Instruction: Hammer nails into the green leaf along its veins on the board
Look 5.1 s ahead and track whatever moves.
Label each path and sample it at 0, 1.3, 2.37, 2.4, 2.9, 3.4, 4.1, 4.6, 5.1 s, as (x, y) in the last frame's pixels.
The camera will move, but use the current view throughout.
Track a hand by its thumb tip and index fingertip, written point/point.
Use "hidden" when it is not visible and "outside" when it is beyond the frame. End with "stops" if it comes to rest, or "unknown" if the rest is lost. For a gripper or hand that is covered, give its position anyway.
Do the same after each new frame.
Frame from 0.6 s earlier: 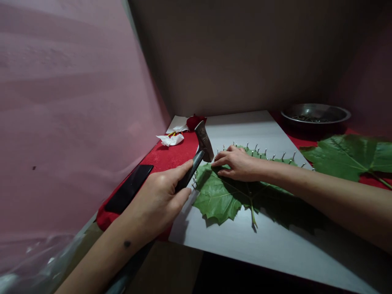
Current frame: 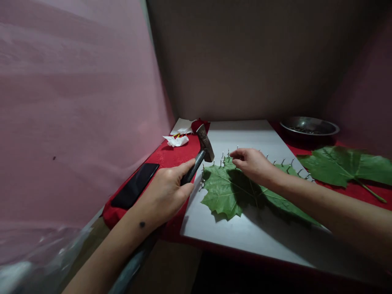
hammer with dark handle: (195, 165) (191, 166) (188, 165) (188, 165) (191, 164) (199, 160) (203, 161) (204, 158) (191, 158)
left hand: (194, 182)/(206, 160) (189, 183)/(202, 163) (184, 182)/(199, 165) (184, 182)/(199, 166) (186, 179)/(201, 160) (194, 177)/(206, 157) (200, 178)/(207, 157) (199, 175)/(210, 154) (188, 176)/(197, 157)
right hand: (233, 160)/(227, 157) (227, 168)/(223, 169) (230, 159)/(224, 158) (230, 158)/(224, 157) (225, 176)/(218, 168) (229, 171)/(218, 168) (225, 173)/(217, 169) (226, 173)/(217, 170) (224, 161)/(221, 159)

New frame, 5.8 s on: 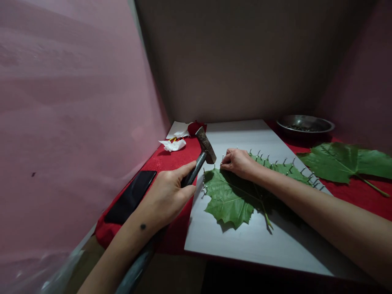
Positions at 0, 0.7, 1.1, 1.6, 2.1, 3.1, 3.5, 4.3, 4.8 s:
hammer with dark handle: (197, 167) (204, 162) (209, 165) (212, 170) (201, 169) (209, 162) (213, 165) (214, 164) (216, 168)
left hand: (192, 187)/(203, 162) (203, 181)/(206, 156) (207, 185)/(211, 161) (207, 190)/(216, 171) (197, 189)/(206, 166) (207, 182)/(211, 160) (210, 186)/(217, 165) stops

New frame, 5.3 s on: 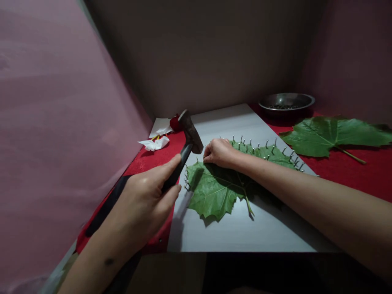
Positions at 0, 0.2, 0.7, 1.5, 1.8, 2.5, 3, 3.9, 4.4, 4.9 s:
hammer with dark handle: (182, 159) (190, 164) (182, 159) (190, 164) (184, 160) (188, 160) (185, 153) (187, 157) (175, 165) (182, 164)
left hand: (181, 183)/(185, 157) (183, 186)/(188, 161) (181, 181)/(182, 155) (186, 184)/(191, 161) (183, 184)/(184, 156) (186, 184)/(190, 157) (181, 182)/(186, 151) (182, 185)/(185, 156) (171, 191)/(172, 165) (178, 188)/(181, 161)

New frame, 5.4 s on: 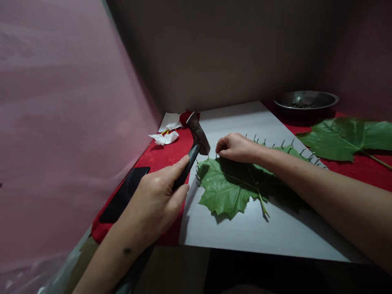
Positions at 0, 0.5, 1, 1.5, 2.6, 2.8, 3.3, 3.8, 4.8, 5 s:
hammer with dark handle: (191, 158) (204, 150) (185, 156) (176, 156) (181, 152) (181, 153) (177, 156) (179, 159) (200, 153) (199, 146)
small metal nail: (216, 155) (222, 149) (216, 155) (215, 155) (216, 156) (217, 155) (217, 158) hidden hidden hidden
left hand: (188, 182)/(191, 156) (198, 170)/(212, 148) (180, 177)/(191, 152) (172, 174)/(183, 151) (179, 171)/(187, 149) (178, 173)/(187, 150) (173, 177)/(183, 152) (177, 180)/(185, 155) (196, 175)/(202, 151) (194, 170)/(200, 144)
right hand: (223, 154)/(215, 156) (230, 148)/(222, 148) (220, 154)/(215, 155) (218, 154)/(215, 158) (218, 156)/(214, 154) (222, 154)/(216, 155) (222, 159)/(224, 166) (217, 167)/(221, 166) (216, 169)/(220, 167) (215, 169)/(220, 169)

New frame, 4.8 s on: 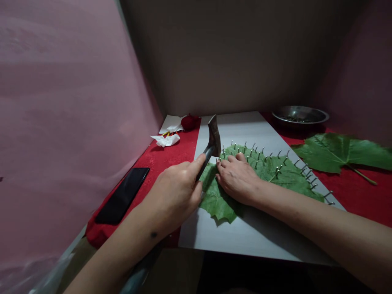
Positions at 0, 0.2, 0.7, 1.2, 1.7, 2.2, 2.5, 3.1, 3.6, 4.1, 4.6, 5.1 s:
hammer with dark handle: (206, 158) (206, 151) (205, 154) (204, 151) (205, 149) (206, 161) (202, 150) (182, 155) (212, 162) (209, 160) (172, 170) (176, 170)
left hand: (202, 178)/(208, 156) (201, 174)/(207, 149) (201, 174)/(213, 158) (201, 175)/(208, 152) (203, 175)/(206, 149) (200, 181)/(206, 159) (199, 175)/(203, 148) (183, 174)/(184, 150) (207, 180)/(216, 157) (207, 181)/(212, 157) (181, 168)/(175, 150) (182, 170)/(180, 154)
right hand: (217, 174)/(221, 172) (217, 174)/(221, 174) (215, 175)/(221, 175) (215, 175)/(220, 176) (214, 175)/(221, 176) (213, 175)/(221, 176) (214, 174)/(221, 175) (221, 172)/(226, 180) (250, 134)/(241, 141) (248, 137)/(240, 144) (275, 122)/(263, 128) (295, 136)/(286, 133)

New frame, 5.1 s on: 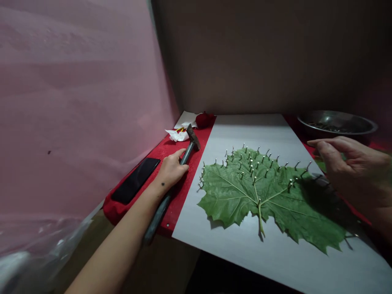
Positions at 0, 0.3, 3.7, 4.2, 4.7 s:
left hand: (188, 166)/(188, 150) (189, 164)/(189, 157) (184, 166)/(184, 155) (185, 165)/(186, 160) (185, 163)/(185, 157)

